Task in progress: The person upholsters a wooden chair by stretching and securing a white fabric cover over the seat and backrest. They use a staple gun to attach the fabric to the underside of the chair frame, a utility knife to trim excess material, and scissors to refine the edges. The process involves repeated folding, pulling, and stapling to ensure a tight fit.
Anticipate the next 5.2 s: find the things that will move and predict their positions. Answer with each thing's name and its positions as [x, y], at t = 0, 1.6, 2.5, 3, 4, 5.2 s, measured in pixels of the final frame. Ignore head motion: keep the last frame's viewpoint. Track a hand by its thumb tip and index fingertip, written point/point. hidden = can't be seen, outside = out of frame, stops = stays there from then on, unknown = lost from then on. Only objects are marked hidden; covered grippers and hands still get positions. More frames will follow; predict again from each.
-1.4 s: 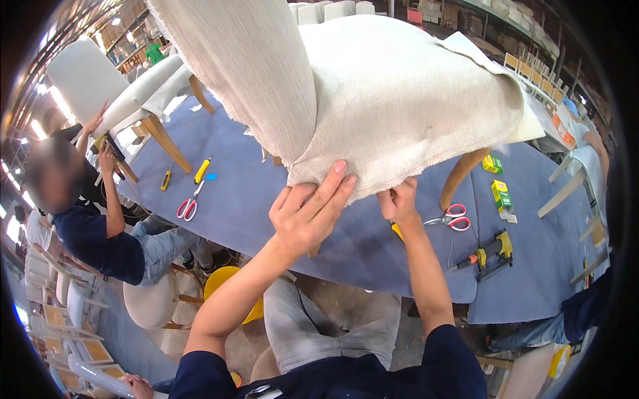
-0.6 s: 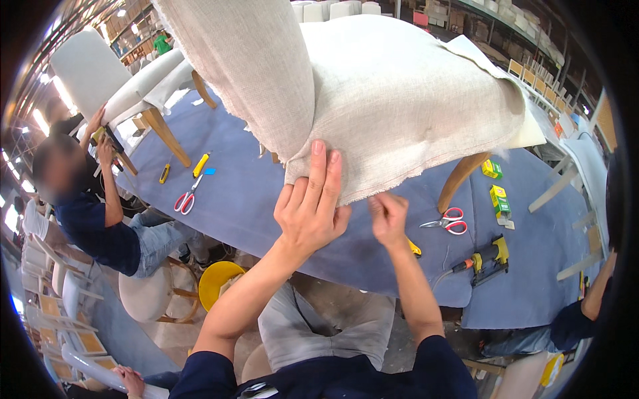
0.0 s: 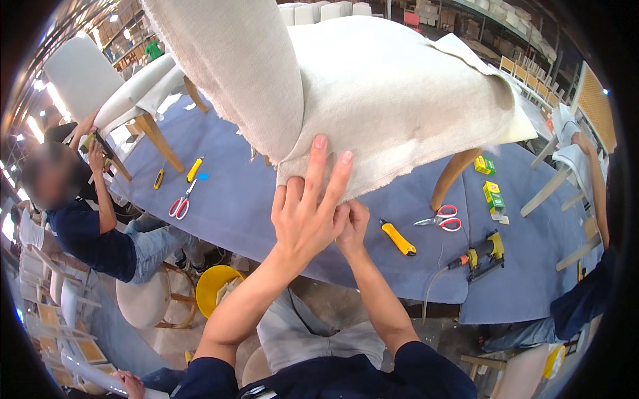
wooden chair with white fabric cover: [339, 105] [346, 95] [346, 103] [342, 106] [348, 106] [324, 90]
yellow-handled screwdriver: hidden [387, 162] [347, 219] [353, 213] [451, 231] [464, 222]
yellow and black staple gun: [483, 255] [483, 255] [483, 255] [483, 255] [483, 255] [490, 269]
left hand: [329, 199]/[340, 152] [310, 150]/[316, 138] [310, 155]/[312, 145] [311, 202]/[339, 181] [325, 217]/[337, 183] [340, 144]/[261, 114]
right hand: [338, 200]/[332, 200] [356, 173]/[365, 159] [351, 241]/[349, 225] [352, 219]/[345, 205] [466, 208]/[471, 202] [491, 269]/[495, 257]

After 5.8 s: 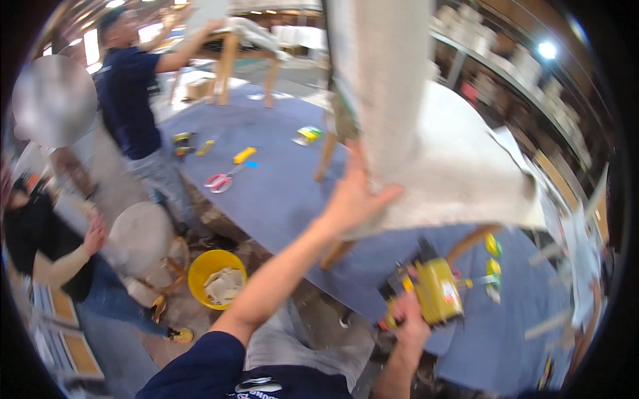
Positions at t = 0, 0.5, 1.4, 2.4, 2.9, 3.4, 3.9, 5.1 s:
wooden chair with white fabric cover: [419, 160] [423, 159] [428, 154] [427, 155] [428, 160] [439, 168] [402, 125] [390, 141]
yellow and black staple gun: [427, 289] [407, 229] [411, 248] [413, 246] [476, 329] stops
left hand: [400, 193]/[361, 136] [388, 194]/[363, 136] [397, 175]/[361, 133] [379, 190]/[360, 144] [398, 174]/[365, 120] [384, 227]/[375, 214] [357, 163]/[353, 149] [393, 251]/[353, 201]
right hand: [409, 295]/[404, 289] [381, 239]/[387, 225] [375, 251]/[375, 249] [383, 251]/[386, 247] [460, 310]/[478, 303] [477, 214]/[502, 210] [499, 184]/[493, 172] [463, 276]/[467, 271]

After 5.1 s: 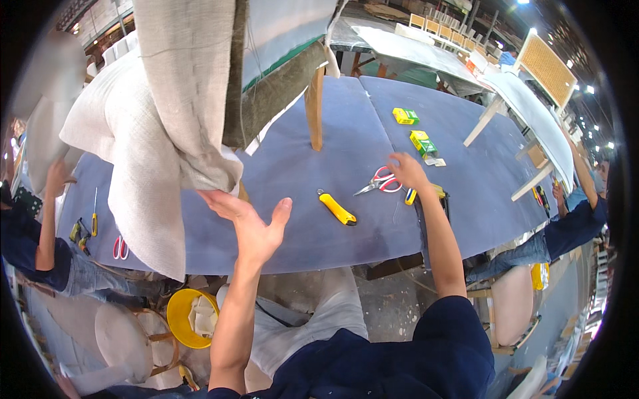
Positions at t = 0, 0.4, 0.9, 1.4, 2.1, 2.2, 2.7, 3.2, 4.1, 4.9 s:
wooden chair with white fabric cover: [200, 100] [220, 99] [217, 83] [220, 76] [220, 75] [216, 79] [208, 85] [209, 71] [211, 91] [212, 84]
yellow utility knife: [336, 207] [336, 207] [368, 146] [263, 140] [277, 141] [277, 142] [318, 135] [312, 109] [334, 139] [387, 134]
beige fabric offcut: hidden hidden hidden hidden hidden hidden hidden hidden [292, 215] [296, 277]
left hand: [286, 202]/[207, 187] [289, 225]/[257, 189] [224, 159]/[210, 142] [238, 155]/[226, 148] [232, 174]/[224, 173] [231, 176]/[223, 178] [269, 220]/[255, 222] [299, 211]/[292, 214] [281, 262]/[272, 256] [267, 299]/[268, 289]
right hand: [388, 165]/[390, 157] [343, 200]/[342, 190] [379, 169]/[375, 136] [305, 148]/[258, 131] [339, 152]/[272, 136] [343, 151]/[270, 137] [365, 140]/[309, 128] [329, 102]/[314, 92] [347, 147]/[334, 129] [378, 142]/[390, 130]

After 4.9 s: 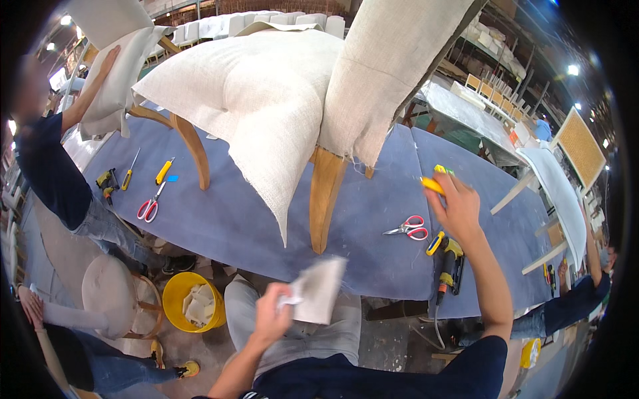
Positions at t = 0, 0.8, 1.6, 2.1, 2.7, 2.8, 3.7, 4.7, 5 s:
wooden chair with white fabric cover: [305, 95] [305, 95] [300, 81] [302, 84] [310, 85] [312, 84] [310, 83] [321, 85] [314, 90]
yellow utility knife: [433, 186] [350, 216] stops
red and white scissors: [409, 228] [404, 228] [402, 231] [380, 239] [317, 197] [318, 196] [315, 190] [361, 250] [339, 233]
left hand: [282, 302]/[287, 293] [282, 220]/[269, 199] [314, 20]/[316, 31] [270, 145]/[303, 129] [251, 113]/[291, 115] [252, 111]/[291, 114] [250, 130]/[282, 128] [306, 207]/[288, 134] [300, 167]/[319, 136]
right hand: [424, 191]/[436, 183] [411, 233]/[410, 218] [405, 238]/[410, 232] [362, 243]/[361, 241] [296, 216]/[299, 217] [299, 214]/[301, 215] [302, 199]/[300, 209] [341, 258]/[345, 256] [316, 246]/[340, 224]

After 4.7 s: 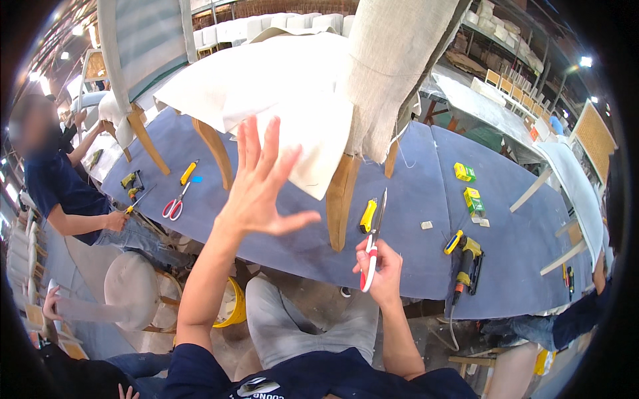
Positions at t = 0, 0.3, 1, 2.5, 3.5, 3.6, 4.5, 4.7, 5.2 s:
wooden chair with white fabric cover: [324, 90] [322, 94] [318, 87] [317, 96] [314, 96] [306, 96] [311, 86] [318, 92] [323, 108]
red and white scissors: [372, 245] [351, 227] [337, 199] [403, 264] [414, 255] stops
left hand: [318, 203]/[295, 137] [314, 166]/[329, 137] [304, 174]/[318, 145] [243, 260]/[238, 258] [324, 39]/[301, 31] [311, 57]/[278, 45] [343, 153]/[356, 122] [339, 179]/[344, 176] [334, 231]/[333, 224]
right hand: [355, 253]/[358, 252] [330, 242]/[353, 221] [321, 211]/[343, 196] [399, 268]/[400, 269] [412, 258]/[416, 258] stops

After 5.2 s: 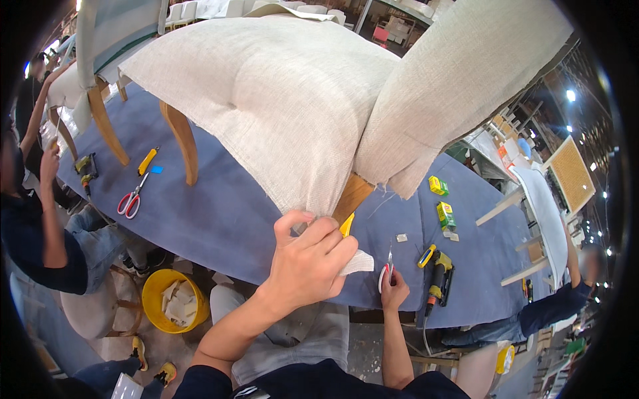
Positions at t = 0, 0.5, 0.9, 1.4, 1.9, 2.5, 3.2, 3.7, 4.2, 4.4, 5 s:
wooden chair with white fabric cover: [329, 110] [321, 108] [314, 106] [321, 104] [327, 93] [319, 95] [329, 99] [327, 93] [328, 100] stops
red and white scissors: [387, 270] [386, 271] [385, 269] [386, 267] [387, 267] [385, 269] [364, 266] [335, 228] [338, 225] [332, 222] [325, 218]
left hand: [339, 262]/[341, 255] [338, 268]/[335, 251] [322, 192]/[315, 173] [355, 196]/[343, 177] [357, 183]/[337, 157] [356, 183]/[354, 168] [349, 124]/[332, 121] [352, 146]/[324, 143] [346, 142]/[325, 125] [340, 149]/[323, 126] [334, 161]/[317, 138]
right hand: [387, 270]/[391, 271] [385, 272]/[390, 271] [385, 271]/[389, 270] [387, 267]/[390, 266] [387, 268]/[391, 266] [389, 267]/[389, 268] [341, 278]/[351, 269] [326, 237]/[318, 250] [334, 224]/[321, 251] [330, 220]/[312, 247] [318, 223]/[306, 238]

